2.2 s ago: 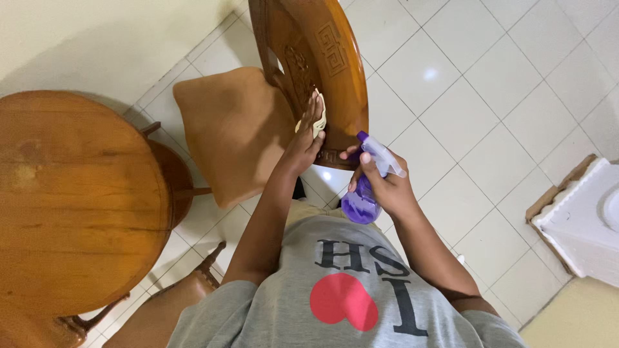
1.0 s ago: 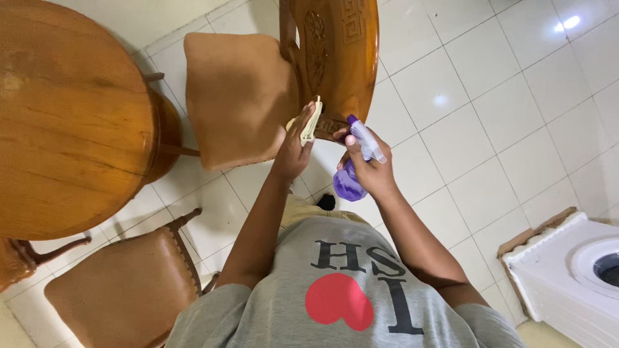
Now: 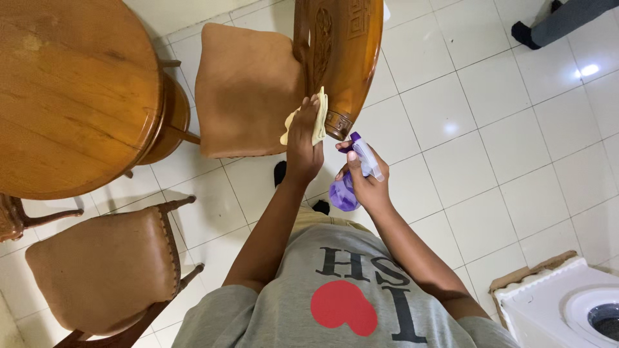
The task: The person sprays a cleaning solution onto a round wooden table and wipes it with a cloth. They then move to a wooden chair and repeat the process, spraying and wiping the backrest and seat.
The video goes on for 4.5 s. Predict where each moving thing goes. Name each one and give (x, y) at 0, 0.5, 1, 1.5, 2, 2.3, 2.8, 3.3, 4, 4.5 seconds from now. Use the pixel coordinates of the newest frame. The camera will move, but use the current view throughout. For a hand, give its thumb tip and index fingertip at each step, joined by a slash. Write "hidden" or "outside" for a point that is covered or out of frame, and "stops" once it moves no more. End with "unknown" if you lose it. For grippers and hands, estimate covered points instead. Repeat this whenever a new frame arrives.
pale yellow cloth: (309, 118) (305, 119) (307, 117) (308, 124) (314, 104) (324, 84) (337, 40) outside outside outside
purple spray bottle: (351, 174) (354, 180) (358, 181) (360, 180) (375, 175) (380, 170) (364, 108) (346, 60) (316, 38) (305, 41)
left hand: (317, 128)/(316, 102) (309, 128)/(306, 105) (306, 135)/(305, 108) (305, 142)/(307, 118) (311, 119)/(312, 95) (318, 101)/(319, 75) (334, 56)/(334, 26) outside outside outside
right hand: (351, 152)/(343, 146) (349, 158)/(343, 153) (351, 160)/(343, 156) (350, 159)/(341, 157) (372, 149)/(359, 147) (388, 136)/(368, 135) (372, 75)/(358, 82) (352, 30)/(343, 41) (319, 14)/(316, 25) (308, 21)/(306, 27)

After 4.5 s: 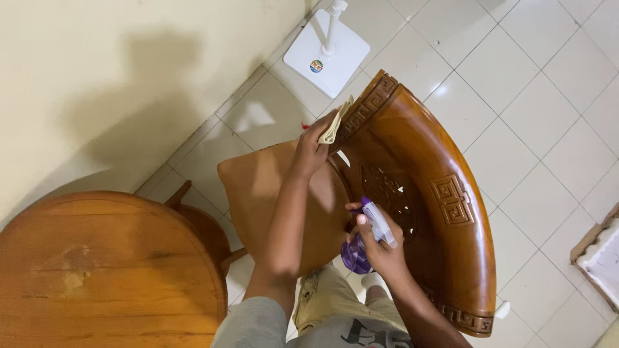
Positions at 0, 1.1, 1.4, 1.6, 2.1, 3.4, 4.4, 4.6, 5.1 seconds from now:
pale yellow cloth: (335, 122) (326, 116) (328, 118) (322, 125) (320, 149) (386, 153) (408, 176) (415, 188) (423, 226)
purple spray bottle: (365, 238) (357, 224) (361, 229) (362, 229) (359, 235) (419, 298) outside outside outside
left hand: (327, 135)/(336, 109) (345, 131)/(332, 109) (335, 141)/(343, 115) (332, 142)/(327, 120) (318, 148)/(309, 140) (388, 173)/(379, 141) (412, 192)/(414, 163) (421, 202)/(421, 176) (428, 240)/(437, 216)
right hand: (359, 216)/(352, 208) (358, 204)/(353, 197) (364, 211)/(359, 202) (365, 212)/(359, 203) (361, 220)/(355, 210) (420, 285)/(409, 270) (495, 329)/(465, 309) (505, 347)/(473, 324) outside/(485, 345)

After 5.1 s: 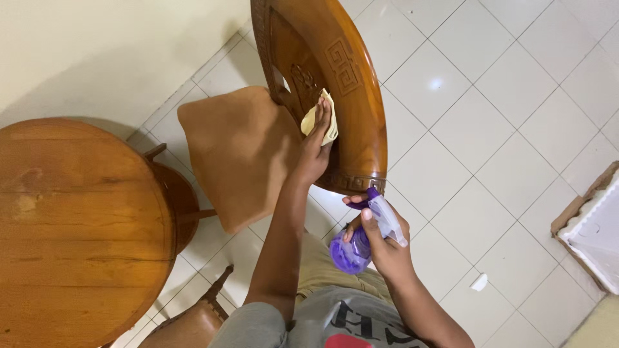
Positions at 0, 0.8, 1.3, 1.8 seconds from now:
pale yellow cloth: (321, 118) (320, 153) (321, 158) (318, 167)
purple spray bottle: (361, 235) (354, 250) (355, 253) (362, 255)
left hand: (332, 138)/(327, 101) (320, 173)/(328, 141) (321, 174)/(329, 148) (312, 189)/(323, 157)
right hand: (366, 209)/(353, 200) (348, 223)/(340, 218) (348, 227)/(339, 222) (352, 230)/(343, 223)

